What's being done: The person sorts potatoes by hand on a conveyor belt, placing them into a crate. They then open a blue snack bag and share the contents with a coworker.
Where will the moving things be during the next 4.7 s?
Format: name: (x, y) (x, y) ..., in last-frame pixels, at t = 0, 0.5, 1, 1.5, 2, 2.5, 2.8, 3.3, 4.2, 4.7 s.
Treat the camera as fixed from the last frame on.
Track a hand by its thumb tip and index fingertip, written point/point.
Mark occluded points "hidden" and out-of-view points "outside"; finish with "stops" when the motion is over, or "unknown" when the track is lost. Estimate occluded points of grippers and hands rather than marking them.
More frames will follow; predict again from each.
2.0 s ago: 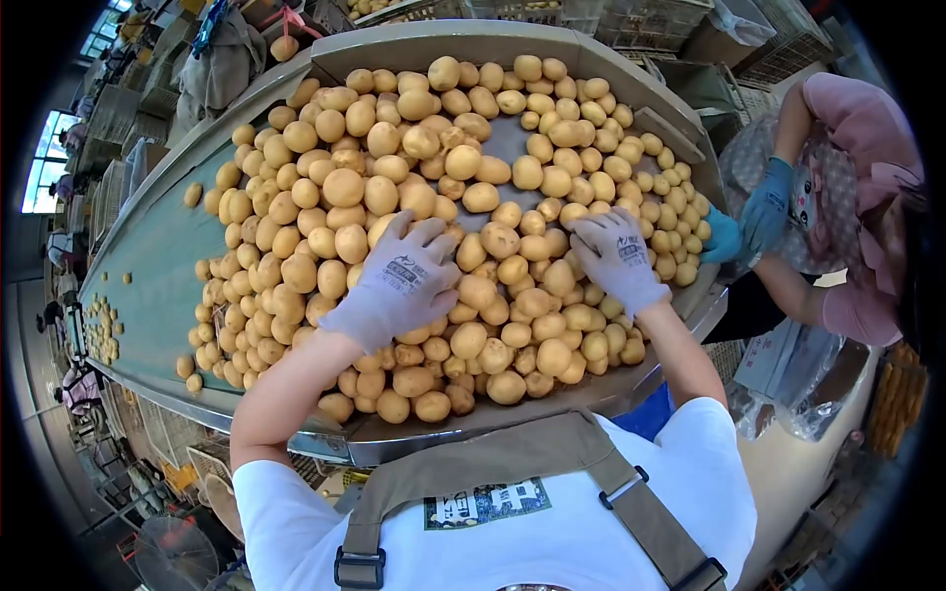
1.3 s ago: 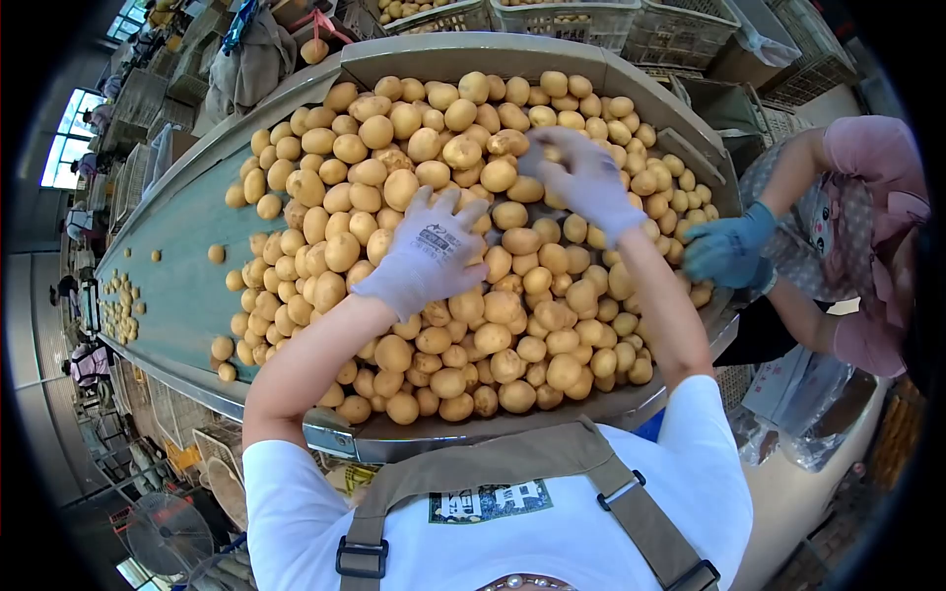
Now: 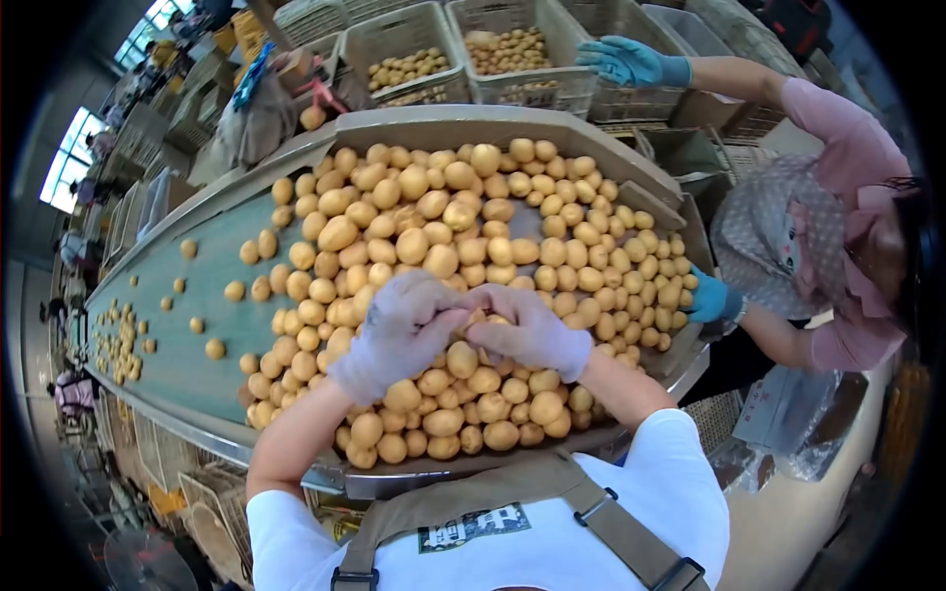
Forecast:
yellow potato: (479, 319) (604, 274) hidden hidden hidden hidden hidden hidden hidden hidden
handful of small blemished potatoes: hidden hidden (397, 376) (420, 399) (442, 420) (405, 410) (364, 425) (395, 418) (441, 473) (280, 499)
left hand: (469, 320)/(458, 308) (389, 299)/(396, 287) (386, 371)/(407, 327) (483, 369)/(504, 350) (425, 383)/(459, 369) (370, 372)/(418, 361) (338, 401)/(368, 374) (351, 399)/(385, 369) (376, 436)/(443, 409) (244, 499)/(239, 466)
right hand: (468, 329)/(456, 316) (543, 225)/(556, 145) (461, 330)/(440, 280) (528, 237)/(523, 225) (494, 307)/(487, 280) (427, 219)/(422, 201) (437, 235)/(440, 199) (450, 365)/(442, 342) (518, 446)/(517, 395) (491, 259)/(477, 204)

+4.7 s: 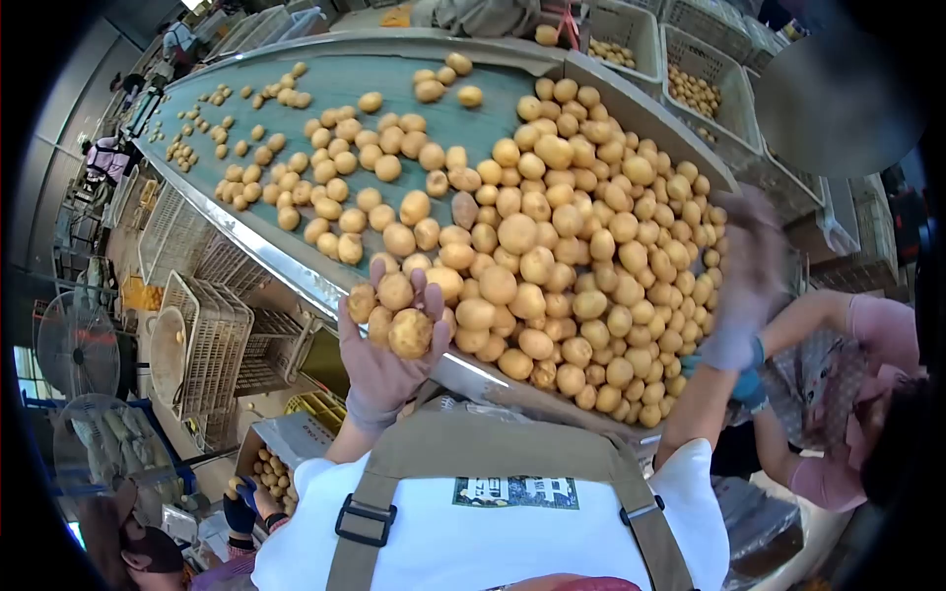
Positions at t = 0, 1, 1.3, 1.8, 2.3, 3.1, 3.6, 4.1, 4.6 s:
handful of small blemished potatoes: (392, 313) (373, 292) (394, 301) (309, 347) (267, 415) hidden hidden hidden hidden
handful of small blemished potatoes: hidden hidden hidden hidden hidden hidden hidden (532, 322) (413, 374)
left hand: (343, 297)/(376, 261) (340, 271)/(375, 238) (353, 282)/(405, 249) (260, 329)/(290, 295) (239, 408)/(255, 390) (309, 303)/(315, 275) (530, 320)/(535, 315) (534, 346)/(555, 320) (412, 318)/(463, 314)
right hand: (724, 225)/(729, 197) (768, 139)/(785, 117) (774, 286)/(795, 268) (655, 393)/(662, 379) (658, 395)/(666, 382) (797, 393)/(824, 379) (828, 514)/(845, 515) (558, 408)/(550, 392) (537, 401)/(543, 360)

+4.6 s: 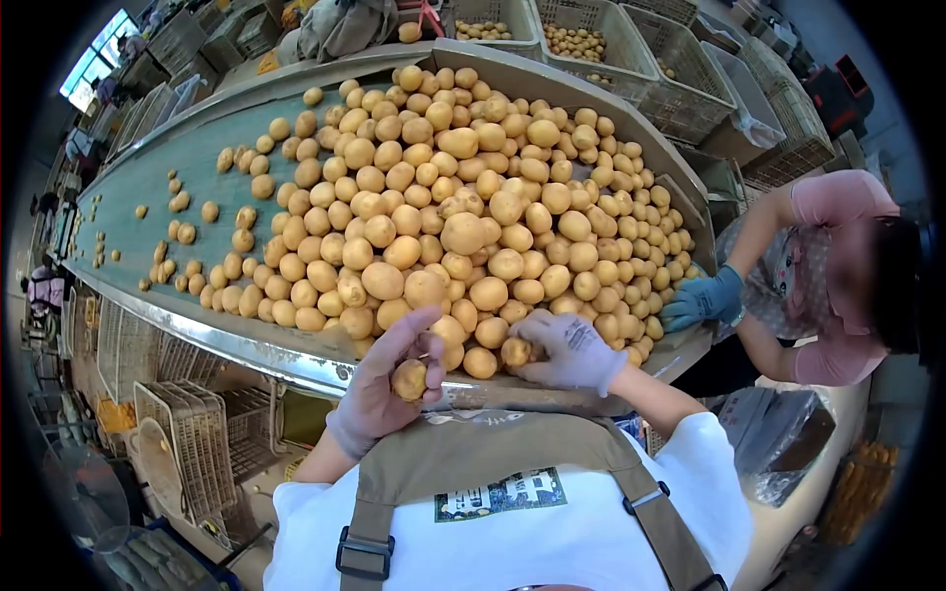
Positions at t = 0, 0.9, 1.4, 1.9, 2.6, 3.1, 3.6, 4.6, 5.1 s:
handful of small blemished potatoes: (409, 380) (395, 331) (408, 303) (400, 310) (280, 371) hidden hidden hidden hidden
large oval potato: hidden hidden hidden hidden hidden hidden (508, 188) (429, 181) (503, 209)
oval yellow potato: hidden hidden hidden hidden hidden hidden hidden (585, 164) (519, 162)
left hand: (394, 332)/(434, 316) (358, 297)/(407, 273) (367, 282)/(409, 259) (365, 284)/(402, 258) (247, 373)/(258, 325) (256, 430)/(232, 422) (382, 186)/(421, 162) (381, 143)/(432, 142) (500, 150)/(514, 142)
right hand: (522, 373)/(514, 336) (493, 227)/(487, 195) (465, 218)/(466, 199) (667, 221)/(681, 185) (513, 295)/(504, 246) (677, 163)/(690, 135) (503, 216)/(505, 157) (598, 159)/(576, 135) (481, 233)/(500, 171)

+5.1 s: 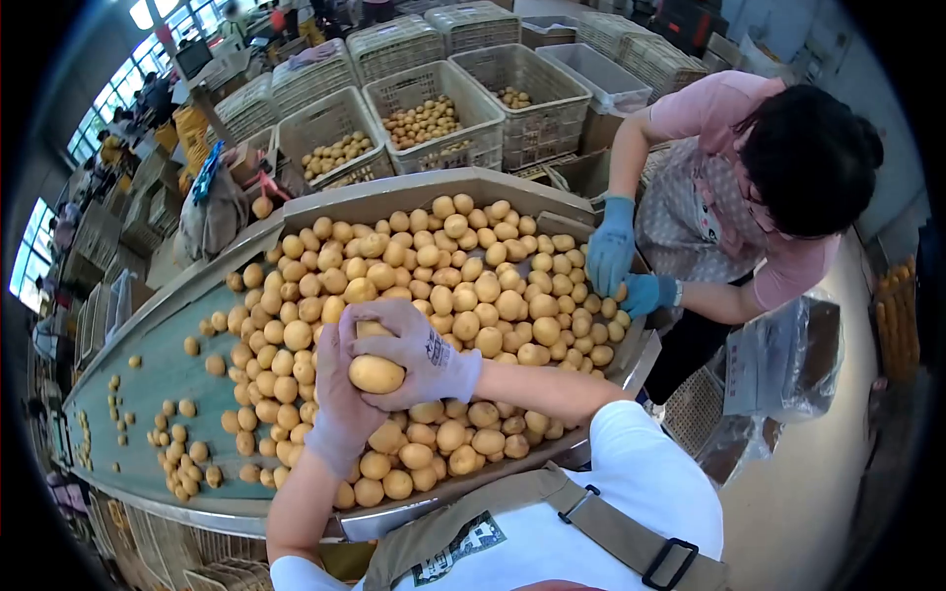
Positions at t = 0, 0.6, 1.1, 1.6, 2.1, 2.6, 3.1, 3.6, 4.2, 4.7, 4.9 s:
handful of small blemished potatoes: hidden hidden hidden hidden (384, 474) (375, 481) (424, 486) (410, 464) (415, 469) (408, 473) (407, 477)
left hand: (349, 339)/(368, 308) (279, 352)/(308, 323) (410, 432)/(410, 409) (371, 452)/(366, 433) (369, 461)/(391, 426) (368, 457)/(384, 428) (404, 454)/(436, 434) (379, 443)/(417, 428) (367, 447)/(402, 421) (357, 451)/(395, 427) (358, 448)/(396, 422)
right hand: (373, 395)/(358, 352) (500, 150)/(506, 119) (514, 395)/(501, 370) (417, 379)/(420, 366) (412, 436)/(403, 401) (512, 436)/(514, 420) (482, 458)/(471, 424) (506, 454)/(502, 434) (521, 390)/(509, 376) (489, 367)/(491, 336) (477, 377)/(476, 351)

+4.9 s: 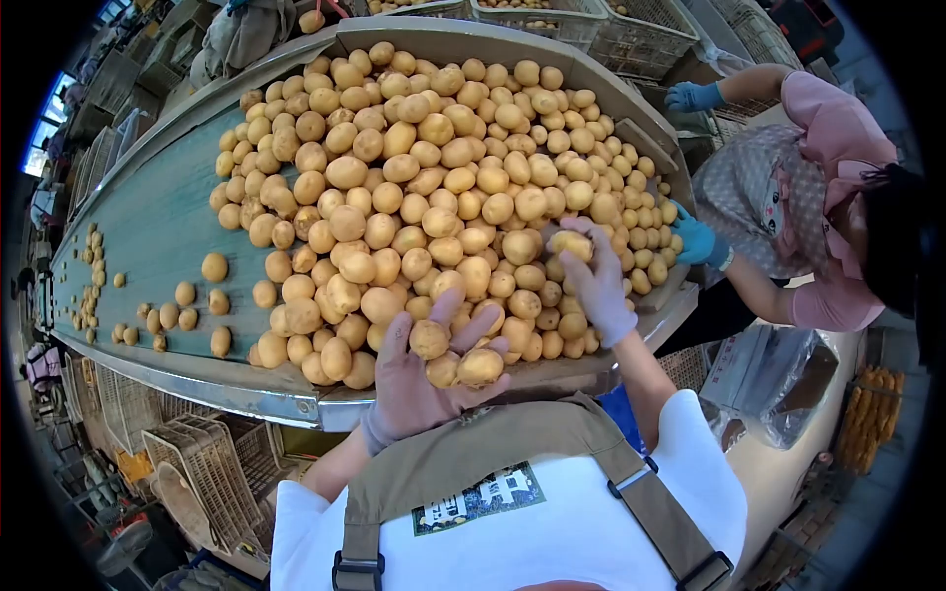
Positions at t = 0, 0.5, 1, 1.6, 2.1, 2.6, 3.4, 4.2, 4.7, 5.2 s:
handful of small blemished potatoes: (452, 359) (444, 353) (430, 350) (414, 349) (400, 347) (383, 344) (365, 346) (213, 414) (277, 504) hidden
left hand: (398, 311)/(455, 288) (383, 313)/(443, 287) (367, 314)/(426, 288) (355, 317)/(409, 291) (342, 314)/(397, 282) (324, 320)/(368, 284) (309, 335)/(361, 288) (185, 431)/(178, 381) (272, 529)/(257, 502) (201, 477)/(182, 474)
right hand: (556, 261)/(555, 232) (513, 257)/(516, 247) (537, 234)/(527, 211) (634, 24)/outside (563, 226)/(563, 206) (444, 203)/(439, 175) (427, 277)/(421, 255) (516, 41)/outside (482, 140)/(490, 86) (575, 262)/(584, 220)

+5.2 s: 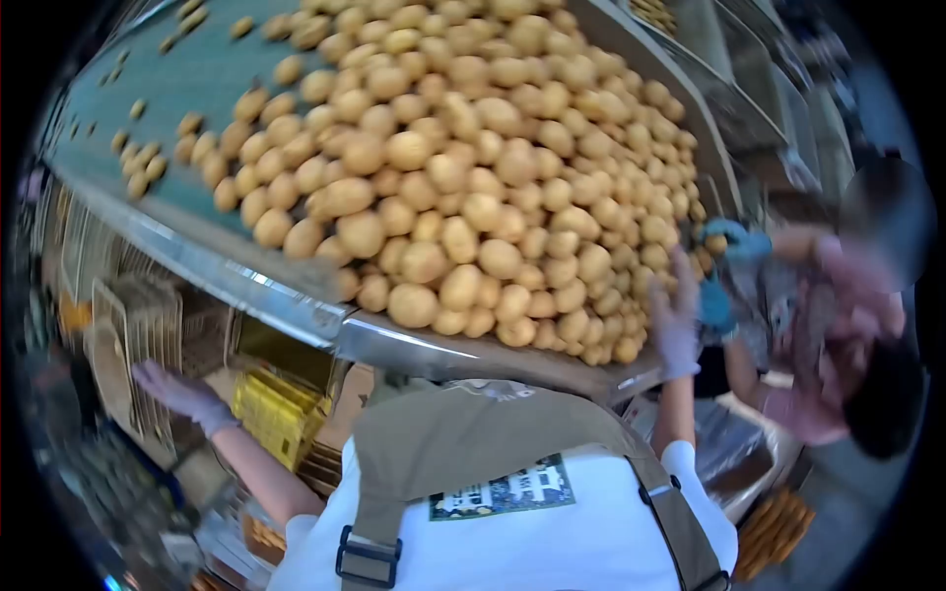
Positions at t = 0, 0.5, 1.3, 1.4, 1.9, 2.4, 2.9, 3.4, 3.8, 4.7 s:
brown-patched oval potato: hidden hidden hidden hidden hidden (534, 38) (494, 35) outside (373, 23) hidden
left hand: (163, 360)/(141, 351) (500, 307)/(520, 292) (472, 304)/(481, 281) (469, 312)/(478, 288) (451, 304)/(447, 292) (513, 60)/(527, 45) (499, 47)/(504, 30) outside outside (570, 229)/(561, 191)
right hand: (655, 282)/(673, 253) (622, 291)/(629, 265) (549, 335)/(534, 302) (573, 336)/(566, 287) (593, 234)/(605, 190) (602, 200)/(603, 176) (550, 107)/(551, 78) (529, 110)/(522, 74) (476, 86)/(472, 60) (666, 362)/(683, 349)

